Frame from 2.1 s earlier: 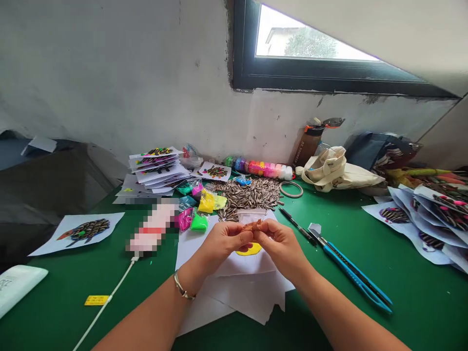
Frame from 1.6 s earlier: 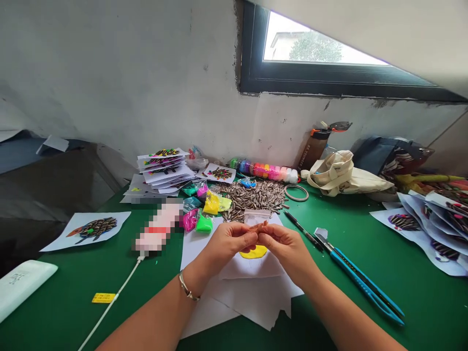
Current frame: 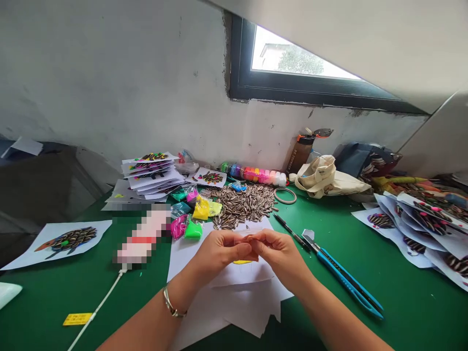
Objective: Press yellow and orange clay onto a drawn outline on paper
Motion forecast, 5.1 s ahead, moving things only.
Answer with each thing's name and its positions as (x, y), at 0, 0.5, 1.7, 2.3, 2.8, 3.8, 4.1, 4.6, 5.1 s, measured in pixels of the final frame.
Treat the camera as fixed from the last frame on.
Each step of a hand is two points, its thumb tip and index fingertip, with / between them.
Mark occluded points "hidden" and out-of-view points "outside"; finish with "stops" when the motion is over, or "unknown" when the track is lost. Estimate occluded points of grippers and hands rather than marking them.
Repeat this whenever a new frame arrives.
small plastic bag of orange clay: (245, 241) (246, 257) (247, 260) (242, 249) (241, 252) (243, 258) (244, 257) (236, 263) (236, 266)
left hand: (257, 246)/(255, 253) (257, 246)/(250, 261) (254, 244)/(257, 249) (249, 238)/(253, 241) (248, 239)/(245, 257) (249, 244)/(245, 262) (248, 246)/(249, 258) (251, 244)/(243, 264) (252, 252)/(241, 270)
right hand: (249, 240)/(245, 244) (248, 240)/(243, 243) (248, 242)/(251, 255) (251, 242)/(248, 232) (260, 244)/(249, 238) (252, 246)/(249, 246) (255, 247)/(253, 256) (249, 247)/(247, 245) (245, 249)/(241, 250)

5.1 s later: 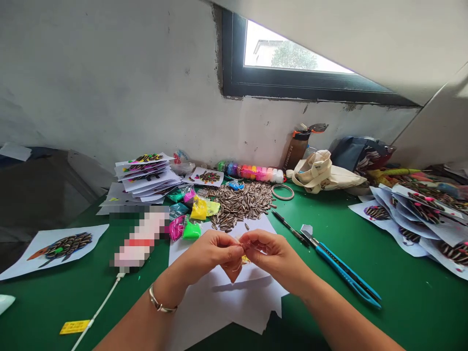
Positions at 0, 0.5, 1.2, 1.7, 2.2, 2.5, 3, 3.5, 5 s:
small plastic bag of orange clay: (234, 265) (239, 257) (241, 247) (237, 248) (236, 250) (235, 250) (236, 249) (234, 246) (231, 245)
left hand: (250, 250)/(240, 268) (248, 243)/(244, 257) (247, 239)/(239, 253) (245, 234)/(237, 252) (246, 232)/(235, 253) (245, 232)/(237, 251) (244, 233)/(233, 252) (242, 230)/(232, 250) (243, 236)/(236, 245)
right hand: (243, 247)/(239, 248) (248, 242)/(248, 245) (248, 238)/(252, 245) (240, 250)/(241, 248) (240, 253)/(238, 248) (239, 252)/(241, 249) (238, 259)/(248, 255) (245, 253)/(240, 248) (247, 247)/(255, 252)

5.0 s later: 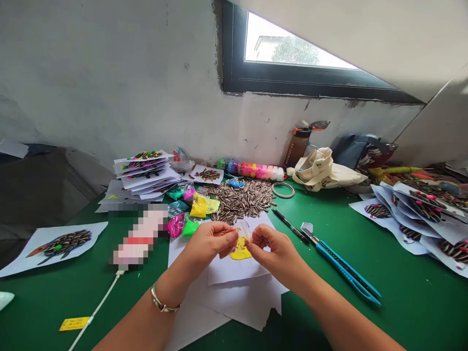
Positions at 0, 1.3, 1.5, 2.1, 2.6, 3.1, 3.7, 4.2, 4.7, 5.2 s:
small plastic bag of orange clay: (231, 243) hidden hidden (207, 220) stops
small piece of orange clay: hidden hidden hidden hidden (235, 239) (236, 240) (237, 239) (232, 246) (228, 252) (224, 258)
left hand: (244, 233)/(236, 242) (205, 214)/(207, 213) (213, 219)/(214, 215) (224, 222)/(225, 235) (236, 241)/(236, 248) (240, 233)/(239, 249) (240, 234)/(244, 249) (222, 220)/(220, 234) (221, 225)/(207, 238) (224, 229)/(210, 241)
right hand: (247, 244)/(255, 249) (240, 249)/(239, 254) (238, 252)/(233, 260) (236, 249)/(226, 251) (240, 243)/(232, 239) (238, 245)/(233, 244) (241, 241)/(237, 245) (228, 249)/(225, 253) (231, 256)/(222, 253) (228, 272)/(223, 263)

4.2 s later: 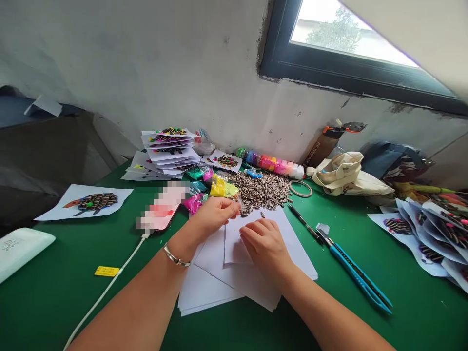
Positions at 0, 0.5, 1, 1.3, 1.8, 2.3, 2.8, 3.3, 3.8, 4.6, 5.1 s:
small piece of orange clay: (251, 230) (245, 235) (239, 240) (242, 238) stops
small white paper with yellow clay shape: (240, 246) (240, 246) (240, 246) (252, 237) stops
left hand: (245, 204)/(240, 217) (241, 209)/(227, 219) (242, 213)/(229, 222) (241, 215)/(229, 223) (240, 217)/(230, 225) (239, 218)/(231, 226) (239, 218)/(231, 226) (239, 218)/(232, 227) (239, 218)/(232, 226) (239, 218)/(233, 227) (239, 218)/(236, 228)
right hand: (244, 233)/(240, 236) (247, 239)/(238, 235) (242, 253)/(238, 244) (249, 247)/(241, 240) (247, 251)/(242, 242) (247, 249)/(242, 240) (247, 250)/(243, 240) (243, 253)/(241, 243) (245, 250)/(241, 241) (245, 248)/(241, 239) (245, 245)/(242, 235)

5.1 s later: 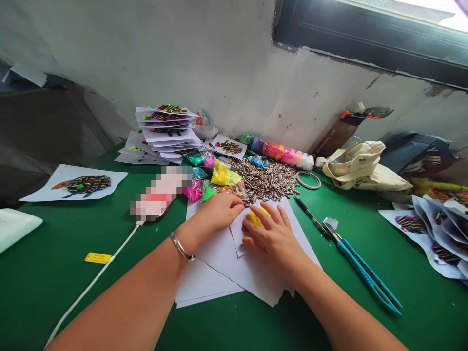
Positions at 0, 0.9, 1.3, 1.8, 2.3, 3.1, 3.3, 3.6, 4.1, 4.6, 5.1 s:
left hand: (241, 208)/(237, 219) (241, 208)/(237, 218) (242, 207)/(238, 218) (241, 207)/(241, 216) (242, 207)/(240, 218) (241, 207)/(242, 217) (241, 207)/(243, 214) (241, 207)/(240, 217) (242, 206)/(244, 212) stops
right hand: (246, 236)/(243, 226) (246, 238)/(242, 226) (247, 242)/(242, 230) (253, 239)/(245, 229) (254, 240)/(245, 230) (253, 244)/(245, 237) (255, 241)/(245, 232) (251, 247)/(243, 235) (249, 247)/(243, 230) (252, 245)/(245, 227) (256, 238)/(247, 224)

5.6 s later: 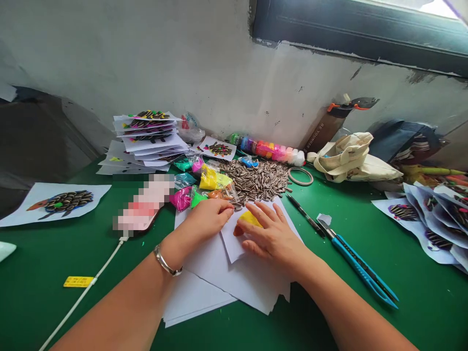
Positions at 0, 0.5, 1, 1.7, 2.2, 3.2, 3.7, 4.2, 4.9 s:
left hand: (232, 210)/(234, 217) (231, 210)/(235, 213) (238, 224)/(236, 227) (222, 237)/(229, 223) (223, 241)/(232, 232) (222, 251)/(232, 231) (224, 246)/(232, 234) (223, 238)/(228, 235) (222, 240)/(226, 241)
right hand: (242, 243)/(237, 229) (243, 241)/(239, 230) (265, 223)/(255, 212) (253, 249)/(254, 258) (239, 250)/(233, 233) (238, 250)/(232, 235) (238, 250)/(232, 234) (253, 231)/(242, 230) (237, 210)/(236, 211)

